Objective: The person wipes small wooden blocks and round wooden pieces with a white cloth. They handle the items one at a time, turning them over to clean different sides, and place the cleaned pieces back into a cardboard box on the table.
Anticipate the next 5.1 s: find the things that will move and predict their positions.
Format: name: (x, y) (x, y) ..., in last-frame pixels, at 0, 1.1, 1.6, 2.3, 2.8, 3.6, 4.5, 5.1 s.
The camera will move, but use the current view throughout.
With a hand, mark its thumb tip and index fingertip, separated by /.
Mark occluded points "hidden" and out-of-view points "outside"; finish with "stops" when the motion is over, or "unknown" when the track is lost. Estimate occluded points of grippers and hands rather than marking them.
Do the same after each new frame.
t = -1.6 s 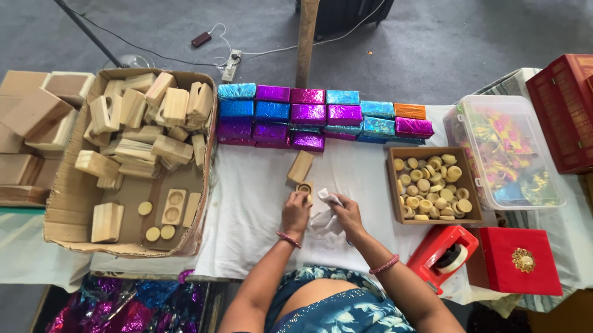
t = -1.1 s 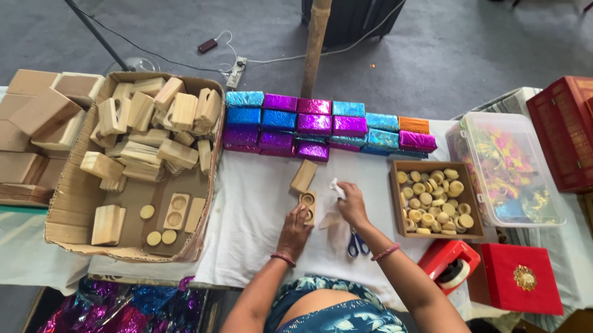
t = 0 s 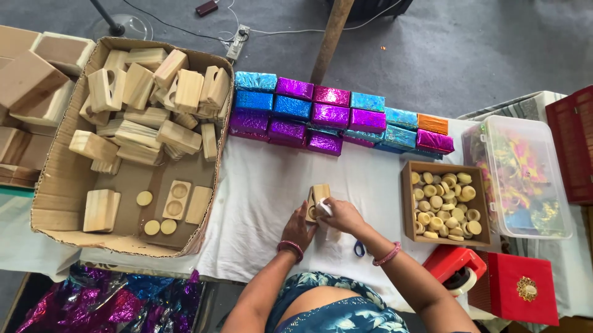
white cloth: (325, 209) (335, 211) (331, 183) (344, 169) (332, 181) (366, 164) (341, 170) (337, 176)
plain rectangular wooden block: (322, 196) (318, 198) (325, 198) (337, 203) (338, 202) (338, 199) (339, 196) (319, 183)
left hand: (316, 226)/(304, 201) (319, 202)/(319, 200) (323, 185)/(341, 182) (332, 191)/(342, 191) (327, 184)/(340, 179) (336, 195)/(341, 183) (332, 184)/(327, 172) (319, 177)/(313, 168)
right hand: (322, 218)/(326, 202) (336, 215)/(332, 205) (326, 198)/(331, 178) (346, 165)/(346, 165) (324, 195)/(334, 175) (359, 174)/(366, 161) (350, 169)/(335, 171) (341, 183)/(335, 172)

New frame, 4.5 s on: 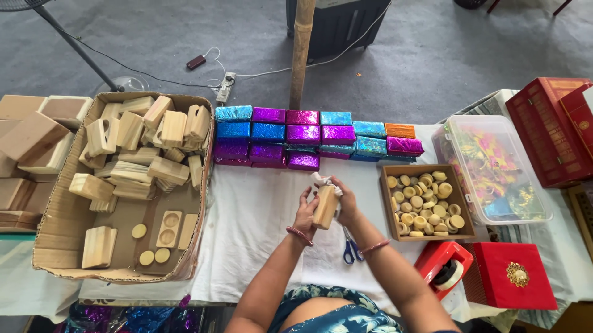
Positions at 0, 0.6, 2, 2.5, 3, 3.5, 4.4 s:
white cloth: (321, 181) (317, 187) (316, 192) (317, 168) (315, 235) (323, 223) (330, 200)
plain rectangular wooden block: (324, 207) (307, 199) hidden (308, 200) (304, 208) (315, 211) (321, 212)
left hand: (315, 197)/(311, 187) (305, 193)/(299, 186) (306, 195)/(319, 187) (297, 190)/(316, 182) (282, 191)/(307, 186) (325, 223)/(312, 186) (319, 203)/(322, 188)
right hand: (329, 180)/(315, 183) (321, 193)/(316, 184) (315, 201)/(316, 183) (309, 191)/(312, 168) (320, 228)/(309, 225) (319, 188)/(310, 187) (328, 179)/(315, 181)

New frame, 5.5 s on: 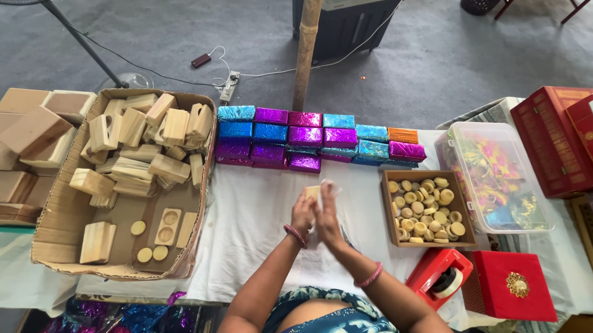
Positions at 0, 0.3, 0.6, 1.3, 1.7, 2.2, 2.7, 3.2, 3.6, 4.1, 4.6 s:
white cloth: (329, 188) (333, 221) (327, 198) (324, 188) (321, 194) (328, 204) (321, 185) (319, 206) (346, 185) (327, 183) (321, 214)
plain rectangular wooden block: (312, 196) (318, 226) (320, 222) (323, 204) (311, 199) (313, 197) (309, 197) (304, 197) (331, 204) (317, 200) (304, 197)
left hand: (312, 197)/(308, 186) (323, 206)/(316, 192) (322, 204)/(300, 191) (324, 203)/(318, 189) (311, 196)/(306, 188) (283, 191)/(310, 188) (312, 196)/(322, 193) (290, 190)/(284, 185) (330, 220)/(327, 203) (310, 194)/(318, 187) (293, 192)/(287, 185)
right hand: (316, 203)/(323, 184) (319, 197)/(311, 198) (331, 188)/(325, 188) (336, 188)/(328, 188) (320, 214)/(319, 200) (306, 220)/(305, 219) (313, 192)/(315, 183) (310, 209)/(314, 196) (348, 180)/(344, 181) (318, 203)/(313, 190) (313, 210)/(317, 198)

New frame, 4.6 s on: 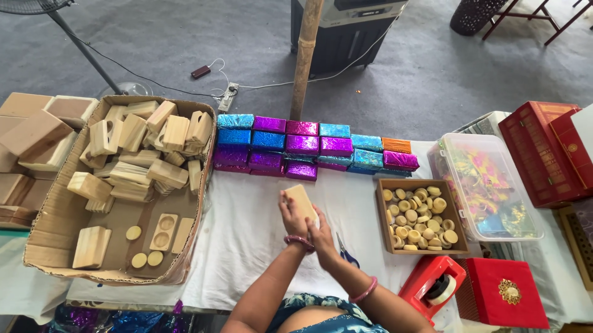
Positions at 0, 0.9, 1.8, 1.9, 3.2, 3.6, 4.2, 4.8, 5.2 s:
white cloth: (317, 220) (328, 194) (321, 194) (328, 202) (309, 191) (325, 217) (319, 223) (315, 202) (302, 221)
plain rectangular wooden block: (300, 203) (314, 197) (304, 212) (315, 195) hidden (312, 201) (317, 208) (308, 202) (295, 199)
left hand: (289, 199)/(284, 192) (311, 203)/(314, 191) (301, 200)/(316, 196) (295, 199)/(314, 196) (288, 200)/(316, 192) (280, 200)/(317, 197) (316, 210)/(323, 202) (305, 206)/(314, 201) (285, 199)/(292, 192)
right hand: (309, 216)/(312, 205) (311, 216)/(312, 196) (313, 205)/(310, 191) (304, 216)/(303, 204) (296, 209)/(305, 196) (304, 239)/(313, 243) (322, 198)/(316, 199) (309, 229)/(311, 209) (298, 244)/(298, 234)

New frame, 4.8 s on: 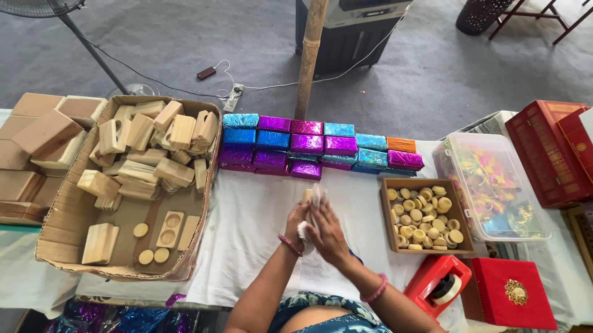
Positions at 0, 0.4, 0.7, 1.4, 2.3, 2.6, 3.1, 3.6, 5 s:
white cloth: (315, 199) (303, 217) (322, 196) (326, 177) (332, 190) (354, 202) (325, 191) (330, 197) (334, 218)
plain rectangular wooden block: (309, 199) (296, 196) (306, 207) (319, 218) (315, 205) (330, 226) (317, 223) (322, 217) (329, 223)
left hand: (306, 203)/(314, 198) (286, 196)/(293, 189) (301, 200)/(303, 192) (321, 202)/(325, 195) (323, 206)/(323, 197) (334, 215)/(337, 212) (317, 206)/(323, 205) (317, 207)/(317, 203) (326, 210)/(306, 201)
right hand: (309, 225)/(311, 206) (298, 241)/(299, 231) (319, 222)/(320, 203) (321, 195)/(324, 176) (320, 211)/(324, 195) (364, 166)/(350, 178) (323, 205)/(322, 200) (335, 204)/(329, 198) (335, 193)/(331, 198)

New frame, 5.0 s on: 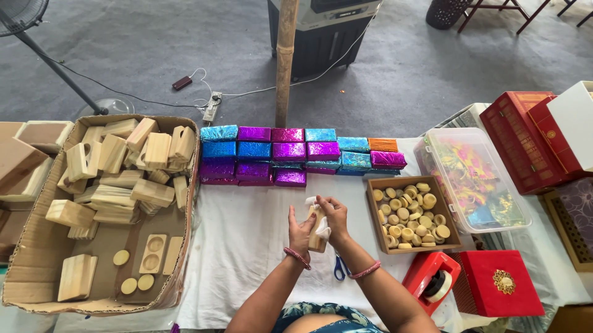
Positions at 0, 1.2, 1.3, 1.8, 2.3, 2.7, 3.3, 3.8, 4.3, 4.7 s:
white cloth: (321, 222) (298, 225) (305, 249) (298, 243) (307, 198) (314, 236) (323, 202) (307, 212) (305, 217) (299, 217)
plain rectangular wooden block: (316, 228) (295, 214) (300, 216) (295, 220) (304, 217) (294, 223) (310, 218) (295, 211) (294, 216) hidden
left hand: (312, 215)/(292, 207) (282, 204)/(293, 204) (288, 205)/(306, 208) (280, 206)/(300, 208) (303, 210)/(301, 206) (289, 210)/(289, 210) (299, 218)/(285, 213) (293, 211)/(287, 197) (295, 219)/(288, 207) (289, 218)/(292, 208)
right hand: (320, 197)/(316, 203) (293, 234)/(296, 231) (302, 225)/(305, 233) (298, 234)/(302, 241) (317, 198)/(306, 202) (317, 224)/(315, 216) (332, 202)/(327, 199) (299, 235)/(302, 216) (303, 221)/(301, 217) (289, 255)/(293, 225)

